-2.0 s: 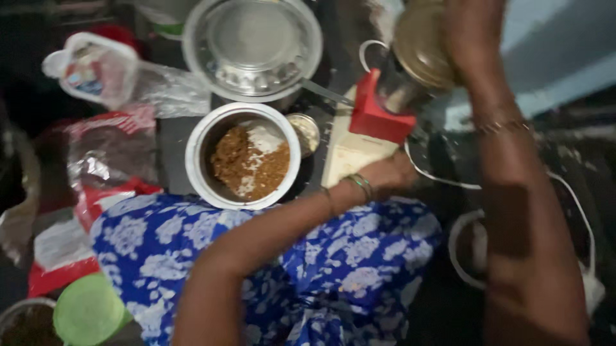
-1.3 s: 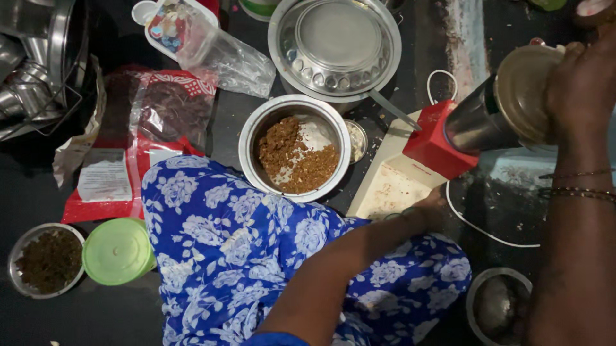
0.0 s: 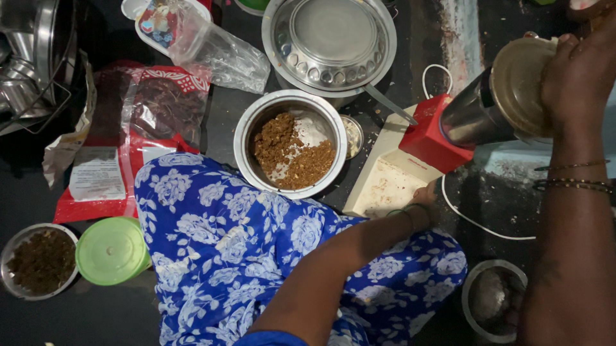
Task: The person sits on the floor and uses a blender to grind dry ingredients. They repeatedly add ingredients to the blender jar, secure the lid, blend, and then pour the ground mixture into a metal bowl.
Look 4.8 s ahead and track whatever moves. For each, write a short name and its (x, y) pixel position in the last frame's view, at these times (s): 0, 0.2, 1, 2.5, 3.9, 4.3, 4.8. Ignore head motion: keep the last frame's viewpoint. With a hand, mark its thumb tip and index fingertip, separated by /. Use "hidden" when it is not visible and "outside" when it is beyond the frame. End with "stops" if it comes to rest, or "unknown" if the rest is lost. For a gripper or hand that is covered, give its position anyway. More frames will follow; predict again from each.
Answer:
steel blender jar: (484, 107) (484, 107) (484, 107) (519, 90) (284, 122) stops
translucent plastic blender lid: (530, 87) (531, 88) (528, 81) (388, 199) (377, 193) stops
left hand: (441, 211)/(445, 189) (446, 211)/(441, 185) (461, 187)/(482, 170) (358, 175)/(358, 180) (231, 75)/(247, 77) (229, 73)/(247, 75) (223, 73)/(227, 70)
right hand: (573, 48)/(589, 18) (570, 52)/(586, 18) (564, 37)/outside (522, 132)/(549, 129) (295, 138)/(284, 122) (291, 144)/(286, 116) (296, 142)/(289, 133)

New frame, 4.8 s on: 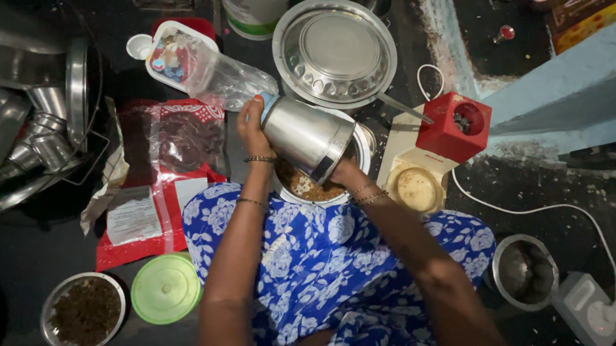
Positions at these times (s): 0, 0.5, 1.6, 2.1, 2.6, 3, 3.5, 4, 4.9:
steel blender jar: (306, 136) (298, 127) (284, 134) (293, 143) (300, 144) (295, 138) (281, 135) (288, 145) (263, 121)
left hand: (256, 101)/(254, 97) (241, 101)/(229, 98) (228, 108)/(247, 100) (243, 104)/(264, 103) (249, 105)/(260, 102) (246, 106)/(226, 101) (221, 110)/(237, 105) (239, 111)/(259, 107) (197, 116)/(212, 106)
right hand: (319, 156)/(310, 147) (329, 165)/(330, 154) (287, 131)/(285, 118) (286, 152)/(282, 137) (309, 184)/(308, 165) (322, 161)/(316, 140) (332, 156)/(327, 143) (304, 163)/(308, 161) (307, 160)/(296, 139)

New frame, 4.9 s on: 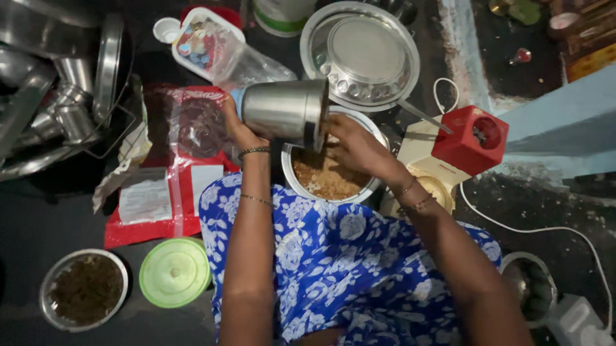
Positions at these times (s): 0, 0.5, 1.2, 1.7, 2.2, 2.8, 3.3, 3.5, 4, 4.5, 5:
steel blender jar: (284, 112) (271, 93) (257, 100) stops
left hand: (225, 99)/(239, 92) (206, 118)/(195, 122) (294, 132)/(287, 141) (301, 140)/(295, 135) (303, 132)/(294, 129) (305, 132)/(299, 129) (305, 134)/(297, 126) (305, 136)/(298, 128) (306, 134)/(298, 126) stops
right hand: (329, 155)/(321, 133) (272, 129)/(272, 124) (345, 163)/(345, 154) (328, 180)/(324, 156) (330, 147)/(340, 136) (329, 185)/(318, 178) (303, 180)/(300, 162) (342, 188)/(327, 180) (334, 161)/(339, 143) (311, 153)/(316, 146) (338, 165)/(328, 156)

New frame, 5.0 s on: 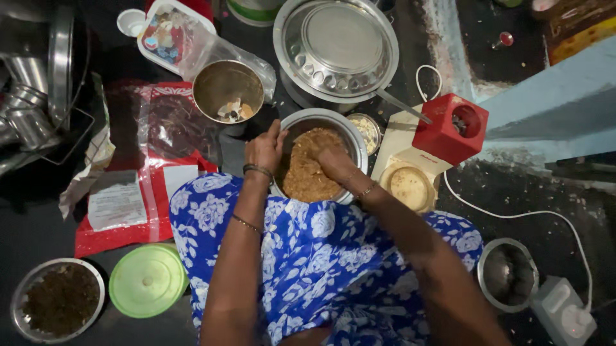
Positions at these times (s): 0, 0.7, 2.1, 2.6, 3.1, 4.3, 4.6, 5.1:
right hand: (317, 161)/(307, 152) (325, 153)/(325, 142) (318, 161)/(312, 144) (331, 154)/(320, 143) (322, 157)/(317, 152) (312, 196)/(299, 180) (338, 155)/(323, 147) (321, 151)/(323, 146)

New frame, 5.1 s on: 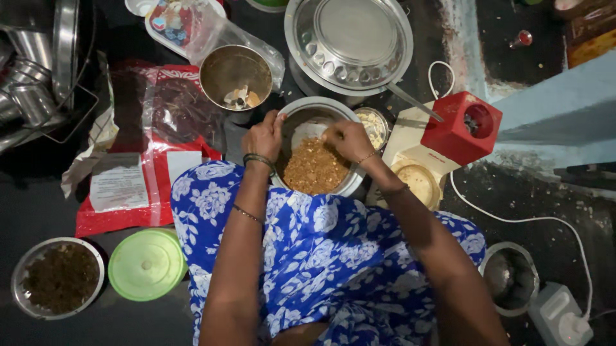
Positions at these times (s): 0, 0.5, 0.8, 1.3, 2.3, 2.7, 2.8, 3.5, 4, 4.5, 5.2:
steel blender jar: (236, 83) (236, 83) (236, 83) (236, 83) (236, 83) (236, 83) (236, 83) (236, 83) (233, 53) (498, 42) (536, 92)
left hand: (282, 117)/(277, 114) (283, 117)/(279, 115) (281, 117)/(277, 115) (276, 114)/(274, 114) (201, 109)/(208, 111) (199, 113)/(203, 112) (199, 113)/(202, 113) (199, 116)/(199, 113) (193, 120)/(193, 118) (195, 110)/(202, 115) (200, 109)/(198, 115)
right hand: (325, 145)/(327, 139) (306, 142)/(309, 139) (277, 162)/(279, 157) (278, 146)/(272, 146) (328, 88)/(314, 91) (234, 51)/(234, 50) (231, 59)/(230, 55) (245, 103)/(236, 93) (241, 84)/(240, 71) (515, 70)/(540, 55) (540, 83)/(554, 74)

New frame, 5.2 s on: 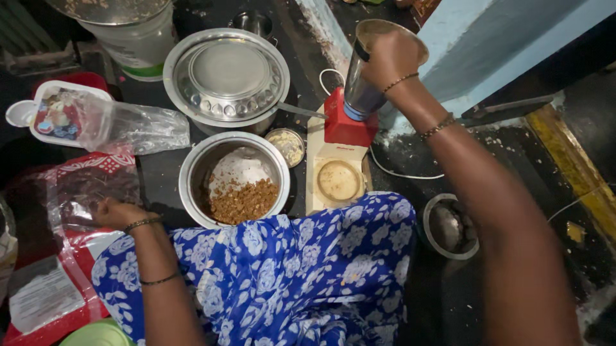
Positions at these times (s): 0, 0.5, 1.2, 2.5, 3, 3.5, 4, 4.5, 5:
translucent plastic blender lid: (339, 180) (339, 180) (335, 183) (244, 110) (109, 165) (96, 165) (98, 169) (96, 171) (98, 174)
left hand: (113, 197)/(113, 204) (109, 198)/(104, 199) (315, 188)/(312, 204) (206, 129)/(206, 135) (90, 200)/(96, 203) (83, 207)/(90, 209) (85, 210)/(90, 211) (85, 206)/(92, 209) (90, 210)/(95, 213)
right hand: (370, 63)/(376, 53) (360, 94)/(368, 81) (357, 81)/(366, 87) (422, 152)/(423, 145) (285, 156)/(279, 153) (275, 157)/(274, 150) (273, 162)/(274, 160) (286, 136)/(284, 131) (287, 131)/(282, 125)

